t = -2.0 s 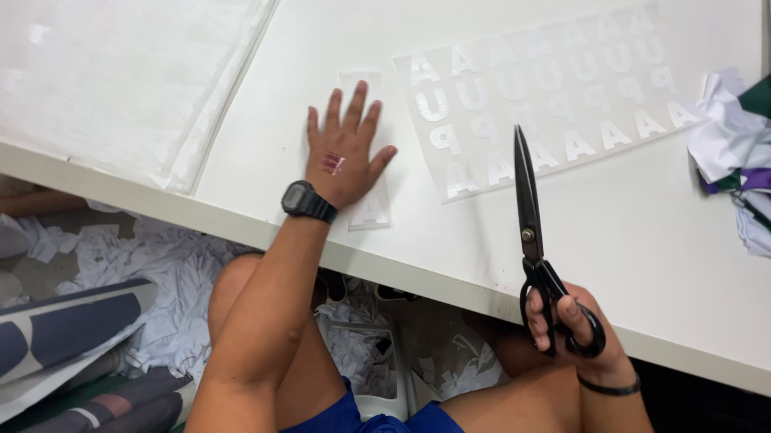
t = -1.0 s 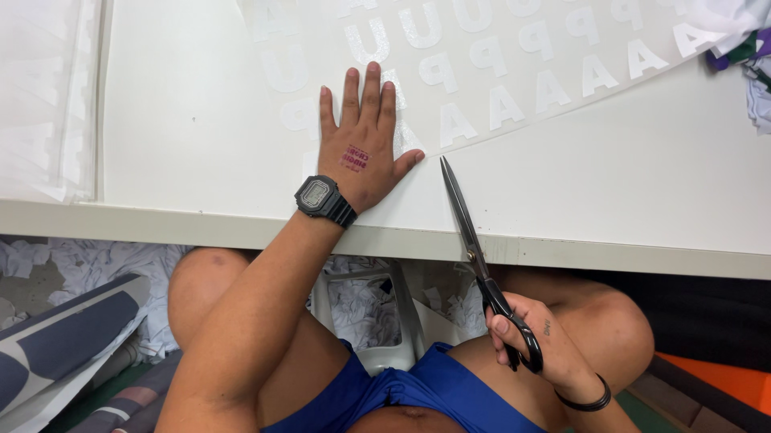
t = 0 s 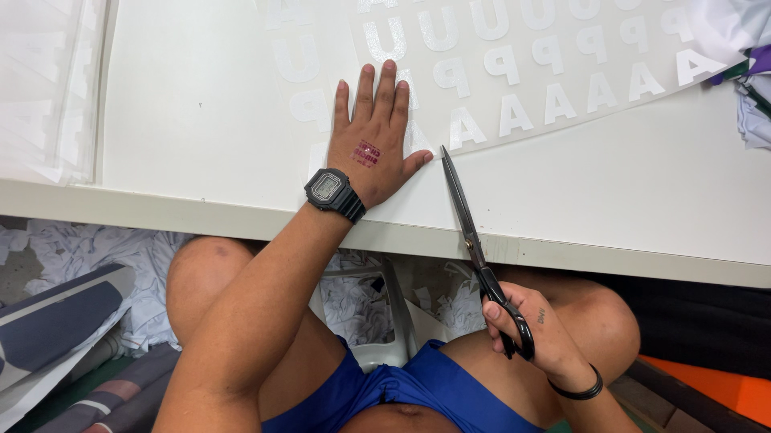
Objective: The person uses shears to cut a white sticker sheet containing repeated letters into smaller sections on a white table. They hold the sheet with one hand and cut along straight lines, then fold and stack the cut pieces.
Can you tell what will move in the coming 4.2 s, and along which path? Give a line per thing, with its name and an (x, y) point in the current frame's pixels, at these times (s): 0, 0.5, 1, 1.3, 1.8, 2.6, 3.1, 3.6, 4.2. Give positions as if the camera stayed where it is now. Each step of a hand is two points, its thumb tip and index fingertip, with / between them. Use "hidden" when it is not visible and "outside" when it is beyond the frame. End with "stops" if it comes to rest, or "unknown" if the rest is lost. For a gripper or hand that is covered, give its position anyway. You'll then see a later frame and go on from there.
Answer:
black tailor shears: (475, 250) (474, 251) (475, 246) (474, 238) (464, 213) (449, 160) (438, 127) (422, 77) (440, 80)
large sheet of white letter stickers: (530, 54) (532, 52) (527, 42) (530, 39) (527, 36) (522, 32) (518, 22) (514, 17) (553, 5)
left hand: (429, 155)/(402, 82) (433, 128)/(400, 67) stops
right hand: (485, 303)/(492, 319) (481, 303)/(490, 319) (482, 300)/(491, 317) (481, 288)/(489, 309) (469, 261)/(480, 286) (458, 198)/(463, 228) (446, 162)/(454, 196) (430, 106)/(440, 147) (475, 121)/(462, 162)

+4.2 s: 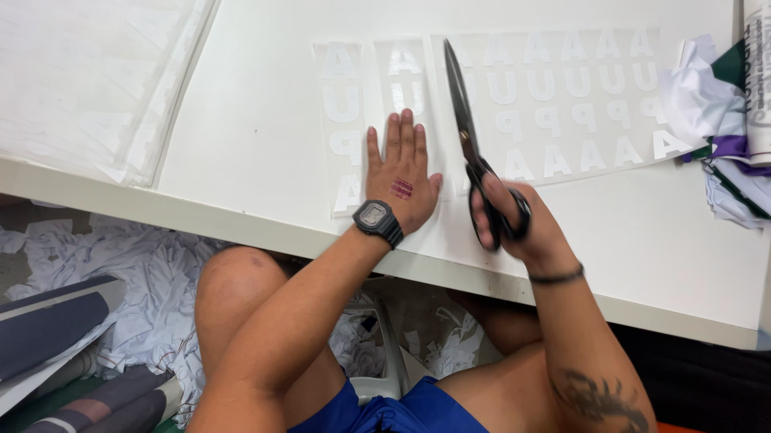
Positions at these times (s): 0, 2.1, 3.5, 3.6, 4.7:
black tailor shears: (467, 144) (490, 296) (491, 280) (489, 273) (478, 210)
large sheet of white letter stickers: (554, 103) hidden (540, 131) (539, 130) (527, 140)
strip of white letter stickers: (406, 120) (398, 141) stops
right hand: (493, 177)/(478, 208) (499, 345)/(502, 361) (495, 321)/(499, 342) (494, 312)/(500, 335) (484, 243)/(484, 269)

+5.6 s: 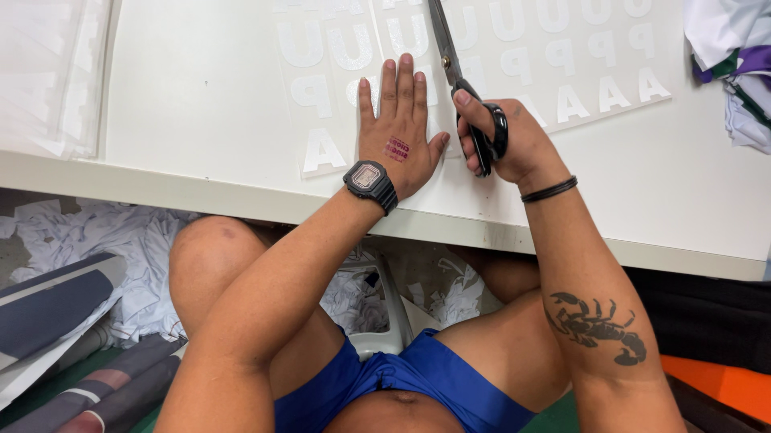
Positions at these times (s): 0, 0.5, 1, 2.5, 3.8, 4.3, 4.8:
black tailor shears: (451, 67) (523, 98) (524, 262) (484, 245) (484, 241) (485, 228) (488, 224)
large sheet of white letter stickers: (518, 46) (567, 47) (565, 102) (532, 97) (537, 98) stops
left hand: (444, 136)/(416, 71) (422, 128)/(397, 61) (460, 140)/(445, 67) (453, 153)/(427, 76) (459, 164)/(433, 78) (460, 165)/(435, 78) (456, 158)/(466, 134)
right hand: (459, 94)/(461, 134) (570, 159)/(529, 180) (550, 325)/(524, 326) (487, 296)/(488, 311) (487, 291)/(489, 309) (486, 270)/(486, 290) (494, 268)/(491, 287)

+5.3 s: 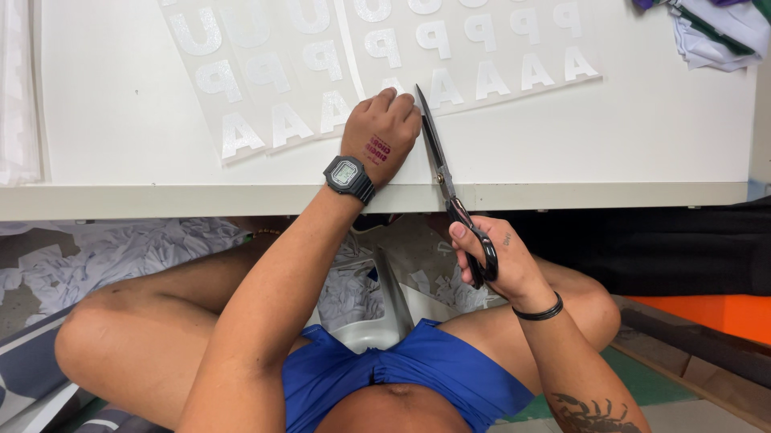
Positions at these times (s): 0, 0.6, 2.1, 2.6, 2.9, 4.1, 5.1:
black tailor shears: (446, 183) (438, 159) (418, 32) (417, 9) (515, 91) (615, 132) (609, 131)
large sheet of white letter stickers: (475, 41) (466, 35) (453, 0) (550, 67) stops
strip of white letter stickers: hidden hidden hidden (359, 5) (356, 14) (316, 38) (316, 38)
left hand: (406, 119)/(409, 115) (407, 119)/(410, 115) (411, 112)/(416, 111) (417, 116)/(408, 109) (419, 125)/(406, 103) (350, 168)/(336, 129) (355, 168)/(347, 120)
right hand: (455, 223)/(457, 249) (446, 195)/(452, 224) (423, 50)/(435, 98) (431, 34)/(431, 81) (497, 167)/(497, 164) (538, 186)/(540, 174) (540, 179)/(541, 164)

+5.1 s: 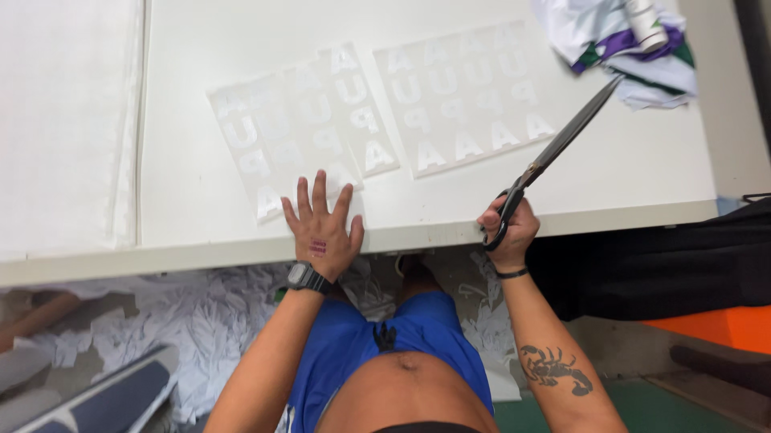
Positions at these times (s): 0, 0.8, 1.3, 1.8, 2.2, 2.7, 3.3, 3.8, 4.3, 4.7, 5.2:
left hand: (357, 219)/(348, 186) (346, 182)/(320, 147) (333, 226)/(318, 195) (337, 225)/(317, 192) (334, 226)/(316, 192) (332, 231)/(323, 206) (336, 232)/(328, 201) (336, 229)/(324, 193) (337, 227)/(326, 187) stops

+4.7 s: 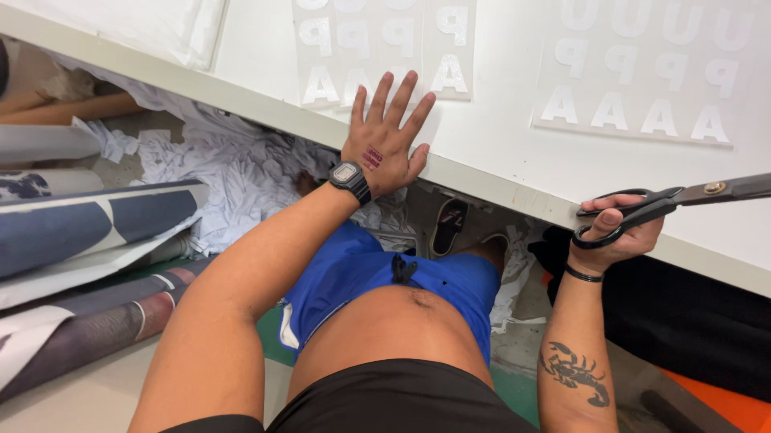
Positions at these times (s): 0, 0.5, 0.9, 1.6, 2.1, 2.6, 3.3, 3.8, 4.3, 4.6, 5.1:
black tailor shears: (711, 191) (696, 187) (692, 191) (684, 178) (694, 172) (702, 177) (704, 166) (523, 249) (511, 224) (510, 219) (561, 381)
large sheet of white letter stickers: (641, 65) (641, 65) (641, 65) (641, 65) (641, 65) (641, 65) (641, 65) (640, 47) (578, 40) (566, 47) (583, 45)
left hand: (422, 148)/(432, 93) (417, 147)/(425, 95) (416, 147)/(418, 96) (415, 146)/(417, 91) (444, 104)/(440, 59) (446, 120)/(441, 71) (489, 132)/(493, 113) (477, 126)/(477, 107) (475, 132)/(478, 102) (475, 131)/(481, 97) (270, 345)/(273, 341)
right hand: (610, 216)/(616, 200) (597, 202)/(611, 194) (601, 199)/(616, 191) (596, 196)/(608, 188) (607, 190)/(612, 184) (617, 192)/(621, 186) (626, 195)/(615, 185) (521, 303)/(497, 311) (503, 270)/(492, 288) (500, 260)/(494, 279) (527, 393)/(531, 403)

